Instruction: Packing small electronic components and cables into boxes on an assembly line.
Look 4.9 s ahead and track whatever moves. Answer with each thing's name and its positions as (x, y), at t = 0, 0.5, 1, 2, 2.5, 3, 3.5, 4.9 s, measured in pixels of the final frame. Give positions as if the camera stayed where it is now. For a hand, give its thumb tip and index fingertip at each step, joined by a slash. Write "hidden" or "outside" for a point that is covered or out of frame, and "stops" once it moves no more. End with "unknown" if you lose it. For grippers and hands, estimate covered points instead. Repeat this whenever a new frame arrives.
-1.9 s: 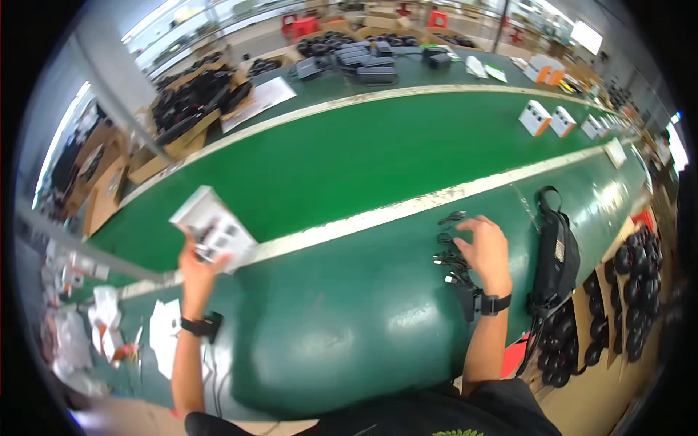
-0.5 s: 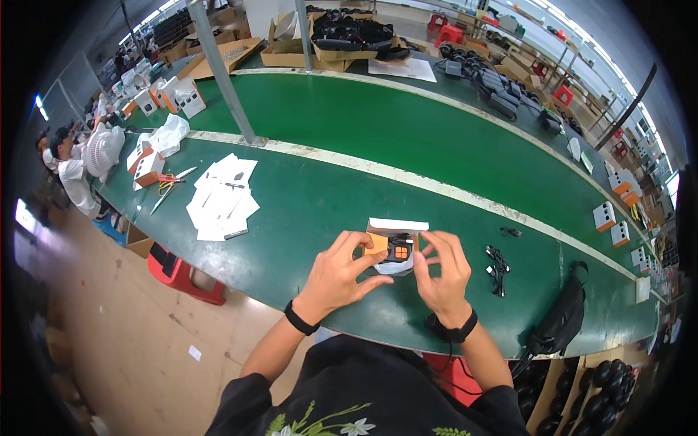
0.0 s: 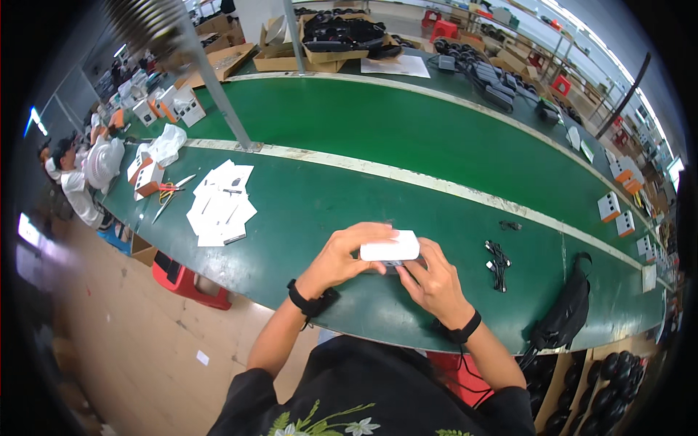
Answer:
white and orange product box: (389, 252) (386, 249) (394, 256) (536, 177) (553, 171) stops
white and orange product box: (188, 107) (188, 107) (188, 107) (188, 107) (195, 105) (203, 104) (334, 79) (387, 232)
coiled black cable: (509, 226) (509, 226) (509, 226) (509, 226) (509, 226) (515, 224) (524, 203) (459, 218)
left hand: (389, 273)/(397, 240) (380, 264)/(391, 252) (378, 272)/(395, 256) (230, 100)/(198, 127) (283, 166)/(262, 168) (266, 141)/(253, 137) (348, 113)/(312, 93) (389, 255)/(384, 214)
right hand: (404, 268)/(406, 255) (403, 270)/(397, 252) (406, 271)/(404, 259) (543, 172)/(552, 162) (532, 238)/(533, 218) (525, 240)/(526, 229) (530, 223)/(534, 207) (453, 219)/(454, 211)

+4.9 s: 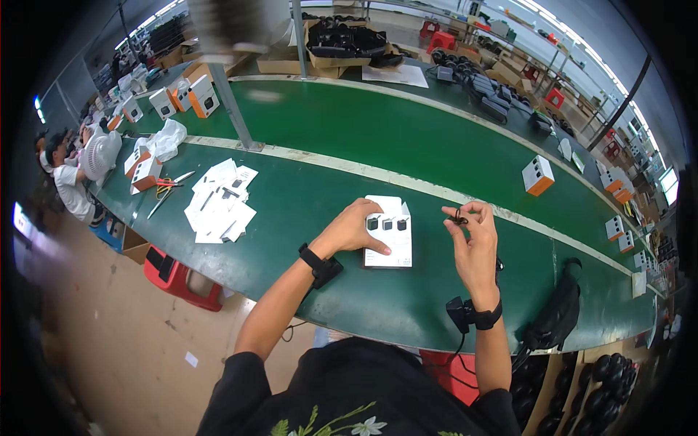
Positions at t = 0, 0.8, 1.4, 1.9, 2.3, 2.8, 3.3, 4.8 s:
white and orange product box: (388, 232) (401, 232) (401, 246) (403, 242) (400, 247) (471, 159) (502, 158) (511, 187)
white and orange product box: (203, 96) (203, 96) (203, 96) (203, 96) (203, 96) (203, 96) (208, 94) (378, 253)
coiled black cable: (459, 219) (398, 228) hidden hidden hidden hidden hidden hidden
left hand: (388, 256)/(384, 216) (385, 244)/(382, 224) (390, 243)/(404, 223) (387, 253)/(400, 237) (383, 268)/(405, 248) (277, 96)/(250, 96) (221, 93)/(197, 95) (369, 281)/(364, 252)
right hand: (453, 220)/(454, 213) (415, 244)/(415, 226) (412, 262)/(419, 249) (415, 255)/(414, 243) (408, 266)/(412, 256) (478, 166)/(487, 154) (496, 177)/(520, 162) (428, 255)/(435, 234)

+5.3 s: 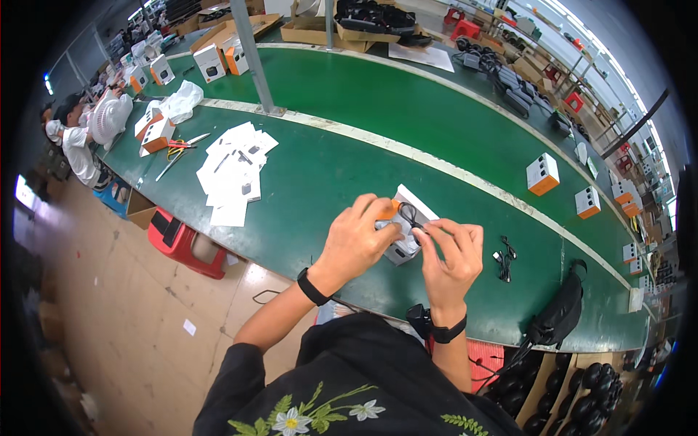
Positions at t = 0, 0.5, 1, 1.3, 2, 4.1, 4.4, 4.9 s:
white and orange product box: (404, 227) (406, 225) (405, 227) (408, 226) (402, 229) (522, 156) stops
white and orange product box: (209, 63) (209, 63) (209, 63) (209, 63) (209, 63) (253, 71) (316, 71) (389, 223)
coiled black cable: (508, 246) (508, 246) (508, 246) (508, 246) (508, 246) hidden hidden (518, 224)
left hand: (398, 238)/(400, 228) (395, 244)/(395, 229) (395, 234)/(401, 210) (391, 236)/(407, 219) (397, 240)/(407, 219) (265, 67)/(255, 58) (321, 88)/(310, 76) (375, 246)/(361, 210)
right hand: (421, 232)/(429, 225) (422, 229)/(421, 218) (416, 240)/(416, 220) (410, 240)/(429, 220) (412, 248)/(419, 235) (528, 164)/(548, 169) (516, 248)/(522, 240) (513, 239)/(518, 233)

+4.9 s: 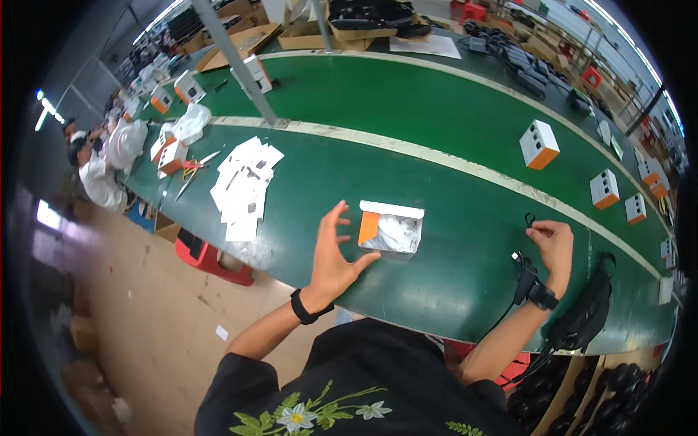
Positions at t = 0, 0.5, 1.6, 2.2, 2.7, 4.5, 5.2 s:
white and orange product box: (390, 230) (391, 220) (386, 213) (388, 208) (382, 210) (473, 143) (551, 165)
white and orange product box: (254, 75) (254, 75) (254, 75) (254, 75) (254, 75) (254, 75) (376, 156)
coiled black cable: (531, 222) (382, 216) (390, 215) (387, 206) hidden hidden hidden
left hand: (378, 254)/(359, 219) (382, 255)/(384, 234) (378, 199)/(366, 190) (384, 206)/(373, 197) (379, 214)/(378, 197) (309, 104)/(278, 80) (346, 190)/(324, 161)
right hand: (531, 237)/(536, 229) (398, 221)/(399, 211) (396, 235)/(392, 209) (394, 230)/(397, 204) (394, 235)/(395, 214) (474, 157)/(498, 135) (515, 275)/(527, 262)

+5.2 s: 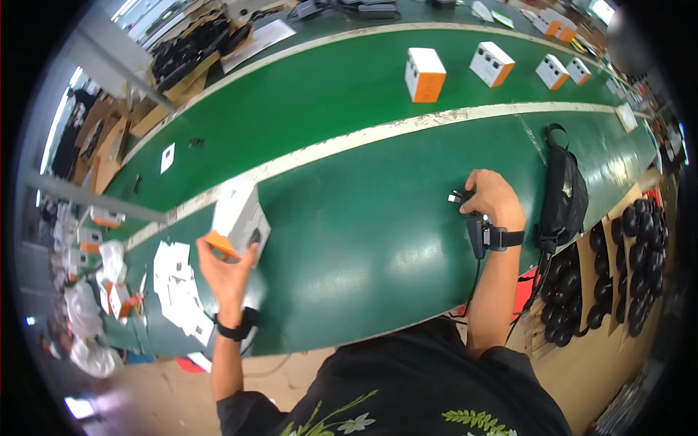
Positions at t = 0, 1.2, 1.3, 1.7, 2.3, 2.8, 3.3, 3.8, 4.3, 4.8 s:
white and orange product box: (239, 221) (246, 407) (247, 399) (247, 393) (264, 350) (256, 357) (259, 339) (277, 335) (295, 302) (392, 75)
coiled black cable: (462, 198) (316, 265) (313, 266) (322, 258) (333, 258) (332, 258) (330, 256) hidden hidden hidden
small white leaflet: (167, 158) (167, 158) (167, 158) (167, 158) (167, 158) (167, 158) (167, 158) (167, 158) (167, 158) (215, 129)
left hand: (255, 245)/(219, 233) (328, 293)/(327, 273) (327, 299)/(327, 275) (318, 277)/(308, 257) (322, 277)/(324, 258) (329, 280)/(329, 259) (315, 267)/(282, 232) (329, 289)/(324, 275) (324, 303)/(323, 286) (232, 129)/(219, 118)
right hand: (468, 213)/(473, 192) (321, 257)/(323, 246) (327, 256)/(324, 243) (345, 254)/(333, 249) (344, 269)/(348, 225) (352, 272)/(349, 226) (356, 285)/(350, 273) (358, 276)/(343, 261) (353, 284)/(320, 260) (409, 85)/(425, 60)

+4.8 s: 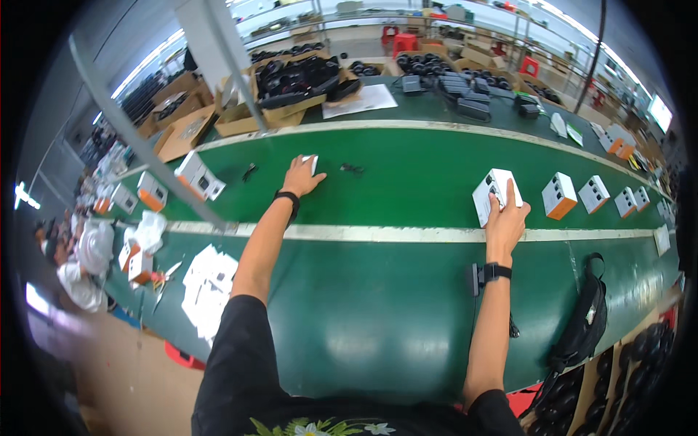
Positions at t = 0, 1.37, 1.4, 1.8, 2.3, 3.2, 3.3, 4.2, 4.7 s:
white and orange product box: (496, 197) (521, 192) stops
white and orange product box: (195, 177) (195, 177) (195, 177) (195, 177) (195, 177) (195, 177) (195, 177) (195, 177) (237, 163)
coiled black cable: (351, 168) (409, 219) (413, 217) (399, 228) (407, 224) (413, 221) (407, 220) (404, 216) (412, 219)
small white leaflet: (310, 165) (210, 258) (219, 256) hidden hidden hidden hidden hidden hidden
small white leaflet: (216, 190) (216, 190) (216, 190) (226, 192) (250, 186) (282, 189) (274, 190) (236, 268) hidden
left hand: (324, 172)/(315, 155) (231, 259)/(222, 251) (236, 253)/(225, 242) (254, 195)/(232, 191) (281, 194)/(260, 192) (282, 203)/(268, 180) (275, 202)/(264, 176) (243, 238)/(220, 202) (247, 161)/(220, 157)
right hand: (496, 198)/(516, 179) (420, 207)/(410, 208) (422, 205)/(412, 207) (407, 219)/(396, 220) (417, 217)/(406, 219) (421, 215)/(410, 217) (415, 214)/(405, 215) (406, 214)/(406, 210) (407, 218)/(412, 199)

